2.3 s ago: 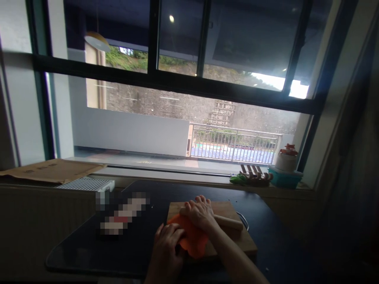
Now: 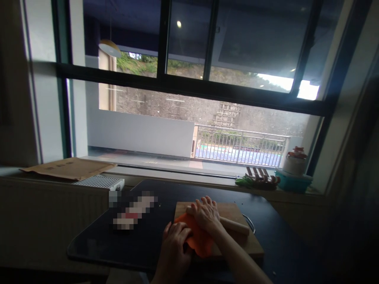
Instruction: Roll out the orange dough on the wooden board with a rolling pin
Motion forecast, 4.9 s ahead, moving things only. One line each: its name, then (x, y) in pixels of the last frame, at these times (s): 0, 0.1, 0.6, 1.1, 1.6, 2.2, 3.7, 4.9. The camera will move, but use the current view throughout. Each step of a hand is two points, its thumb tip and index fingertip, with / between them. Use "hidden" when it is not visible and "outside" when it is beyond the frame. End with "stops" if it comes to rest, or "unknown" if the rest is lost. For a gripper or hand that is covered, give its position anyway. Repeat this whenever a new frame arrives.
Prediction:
orange dough: (196, 234) (196, 236) (197, 231) (197, 232) (196, 234) (198, 233) (200, 229) (200, 224)
wooden rolling pin: (218, 221) (218, 222) (219, 213) (227, 217) (227, 219) (224, 211) (227, 212) (228, 214)
left hand: (186, 244)/(194, 234) (186, 244)/(195, 234) (185, 246)/(193, 236) (185, 247)/(194, 237) (184, 245)/(195, 236) (181, 242)/(194, 231) (185, 242)/(199, 229) (194, 232)/(199, 217)
right hand: (193, 204)/(195, 204) (193, 207)/(194, 204) (201, 195)/(203, 203) (205, 201)/(206, 208) (199, 205)/(199, 204) (203, 193)/(203, 198) (200, 200)/(202, 198) (202, 201)/(203, 199)

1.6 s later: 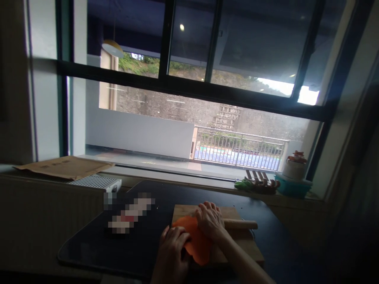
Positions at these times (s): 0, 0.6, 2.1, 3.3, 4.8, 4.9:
orange dough: (194, 238) (196, 237) (198, 233) (198, 229) stops
wooden rolling pin: (226, 223) (223, 215) (225, 216) (227, 218) stops
left hand: (181, 251)/(192, 241) (178, 247)/(192, 236) (182, 247)/(197, 234) (191, 237)/(197, 221) (195, 238)/(199, 239) (194, 239)/(199, 239)
right hand: (198, 208)/(197, 207) (202, 196)/(201, 201) (199, 203)/(200, 200) (200, 204)/(201, 202) (202, 208)/(201, 210) (202, 204)/(201, 206)

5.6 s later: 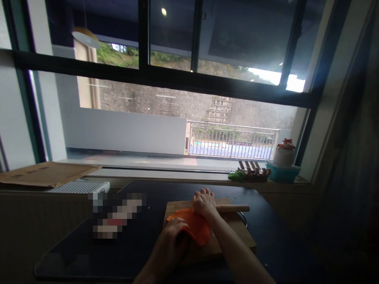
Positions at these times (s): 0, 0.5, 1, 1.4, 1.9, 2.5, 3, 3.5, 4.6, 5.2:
wooden rolling pin: (220, 209) (221, 209) (222, 213) (222, 211) (222, 210) (223, 211) (222, 211) (223, 214) (223, 216) (223, 217)
right hand: (195, 196)/(195, 198) (194, 199)/(195, 201) (194, 201)/(194, 203) (194, 198)/(195, 201) (194, 197)/(194, 200) (194, 197)/(194, 196) (192, 200)/(193, 200) (191, 201)/(192, 200) (189, 204)/(191, 199) (189, 204)/(190, 202)

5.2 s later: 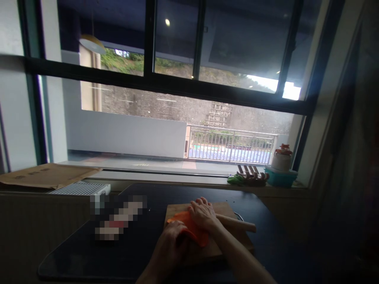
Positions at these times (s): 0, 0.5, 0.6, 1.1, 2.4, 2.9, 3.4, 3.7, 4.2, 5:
orange dough: (191, 227) (191, 225) (190, 226) (192, 227) (193, 230) (193, 233) (196, 231) stops
wooden rolling pin: (222, 220) (222, 218) (223, 221) (227, 216) (220, 213) (222, 214) (222, 215) (222, 216) (222, 216) (221, 212)
left hand: (188, 234)/(191, 237) (188, 235)/(191, 237) (188, 235)/(192, 238) (188, 238)/(192, 238) (186, 241)/(192, 239) (171, 243)/(188, 232) (176, 232)/(184, 227) (175, 243)/(189, 230) (178, 244)/(191, 236) (179, 242)/(191, 238)
right hand: (189, 206)/(190, 205) (190, 204)/(192, 204) (189, 207)/(191, 205) (198, 195)/(200, 200) (196, 198)/(196, 197) (201, 198)/(201, 205) unknown

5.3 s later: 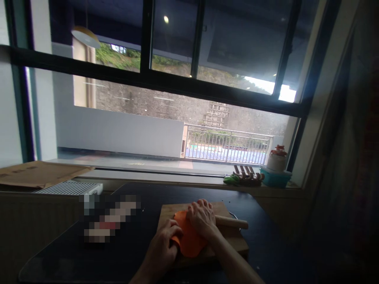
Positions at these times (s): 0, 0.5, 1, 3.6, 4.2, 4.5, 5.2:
wooden rolling pin: (217, 220) (218, 218) (216, 210) hidden (217, 219) (215, 213) (215, 212)
left hand: (174, 243)/(185, 239) (174, 243)/(185, 240) (170, 246)/(185, 226) (167, 240)/(178, 223) (174, 242)/(184, 231) stops
right hand: (191, 205)/(192, 208) (191, 204)/(191, 207) (195, 193)/(196, 197) unknown

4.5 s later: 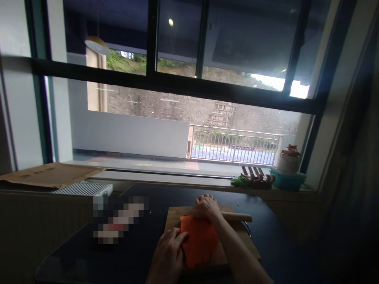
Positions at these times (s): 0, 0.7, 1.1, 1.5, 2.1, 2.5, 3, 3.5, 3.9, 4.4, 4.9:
orange dough: (198, 241) (198, 239) (198, 240) (196, 240) (197, 240) (197, 240) (197, 240) (196, 240) (196, 239) (200, 237) (200, 231)
wooden rolling pin: (222, 216) (222, 215) (222, 218) (223, 221) (223, 222) (223, 218) (223, 219) (224, 224) (223, 221) (229, 219) (235, 218)
left hand: (177, 246)/(189, 235) (178, 246)/(188, 233) (179, 245)/(187, 233) (179, 246)/(187, 233) (179, 245)/(188, 233) (179, 246)/(188, 234) (179, 246)/(188, 233) (179, 245)/(188, 233) (179, 245)/(187, 233) (184, 237)/(190, 230) (184, 225)/(193, 213)
right hand: (197, 199)/(198, 203) (196, 199)/(198, 202) (197, 201)/(199, 204) (195, 206)/(197, 211) (195, 206)/(196, 209) (196, 200)/(198, 202) (196, 201)/(198, 200) (193, 208)/(195, 205) (194, 206)/(195, 205) unknown

